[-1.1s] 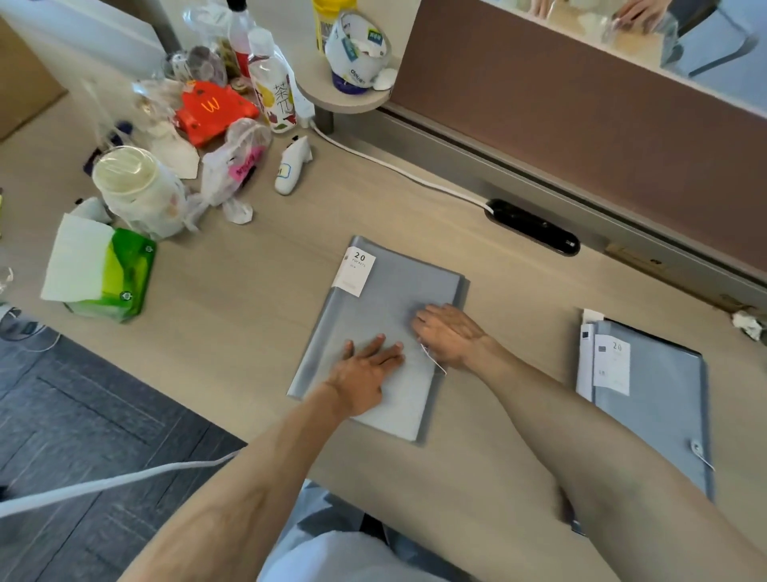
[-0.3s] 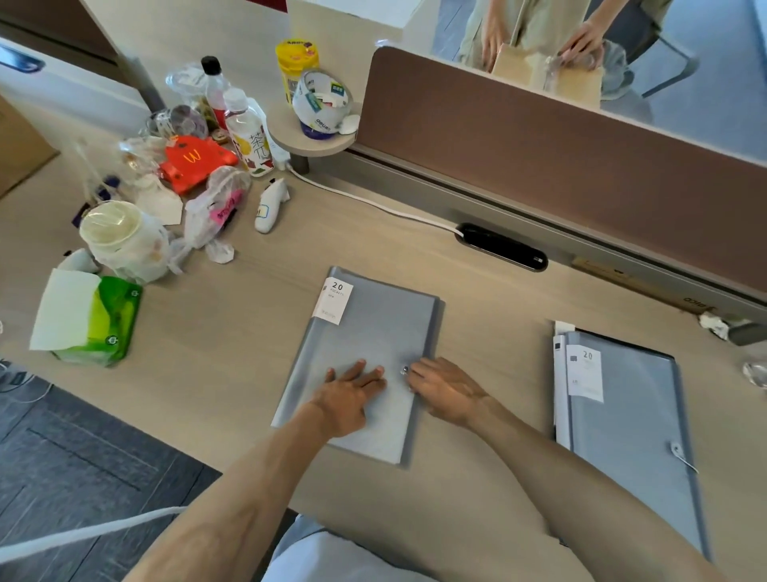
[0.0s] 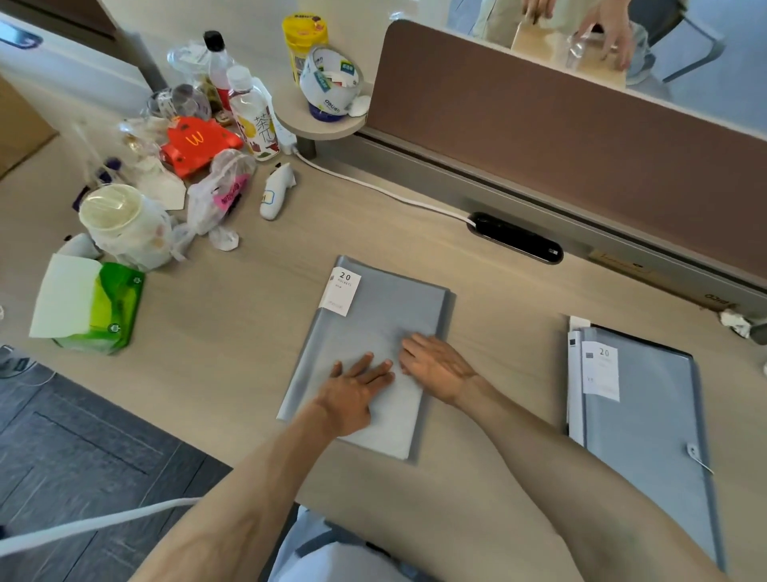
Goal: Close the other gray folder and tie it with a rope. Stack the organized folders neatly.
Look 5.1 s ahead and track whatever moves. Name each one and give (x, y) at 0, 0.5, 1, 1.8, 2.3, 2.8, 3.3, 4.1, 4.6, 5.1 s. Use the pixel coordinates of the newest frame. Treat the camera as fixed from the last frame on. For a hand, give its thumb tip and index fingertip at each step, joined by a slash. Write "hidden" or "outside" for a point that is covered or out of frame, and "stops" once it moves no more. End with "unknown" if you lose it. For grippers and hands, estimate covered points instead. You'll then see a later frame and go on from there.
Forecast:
gray folder with string clasp: (369, 354) (369, 356) (368, 355) (369, 356) (369, 355) (370, 359) (410, 343) (645, 450) (662, 466) (672, 474)
stack of gray and black folders: (642, 432) (642, 432) (642, 432) (642, 432) (642, 432) (642, 432) (642, 432) (642, 432) (642, 432) (691, 480)
left hand: (363, 405)/(390, 369) (367, 406)/(389, 370) (364, 410)/(390, 371) (367, 409)/(391, 371) (367, 407)/(391, 371) (331, 349)/(315, 331) (383, 327)/(383, 323) (604, 426)/(584, 390) (642, 457)/(594, 408) (691, 475)/(630, 435)
right hand: (415, 377)/(415, 374) (421, 352)/(424, 351) (427, 374)/(430, 374) (424, 370)/(424, 371) (428, 374)/(425, 375) (432, 381)/(437, 357) (476, 355)/(473, 361) (738, 477)/(729, 466) (697, 475)/(698, 481) (717, 475)/(702, 475)

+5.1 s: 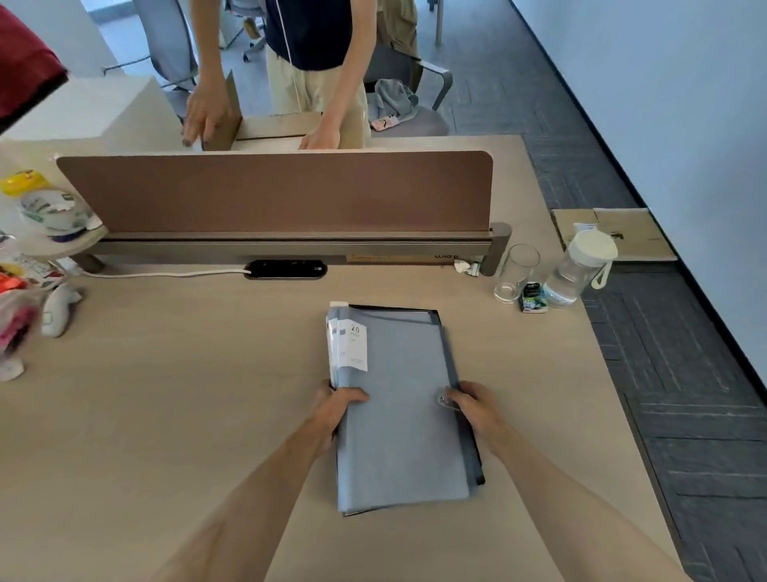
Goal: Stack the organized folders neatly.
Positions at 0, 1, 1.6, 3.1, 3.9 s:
gray folder with string clasp: (398, 406) (326, 351) (327, 342) (436, 344) (444, 336)
stack of gray and black folders: (407, 403) (323, 301) (323, 282) hidden hidden
left hand: (372, 399)/(357, 388) (272, 358)/(266, 315) (277, 341)/(274, 292) (415, 330)/(387, 331) (423, 324)/(391, 322)
right hand: (444, 391)/(441, 395) (381, 343)/(394, 313) (384, 333)/(398, 300) (471, 342)/(479, 348) (483, 330)/(501, 331)

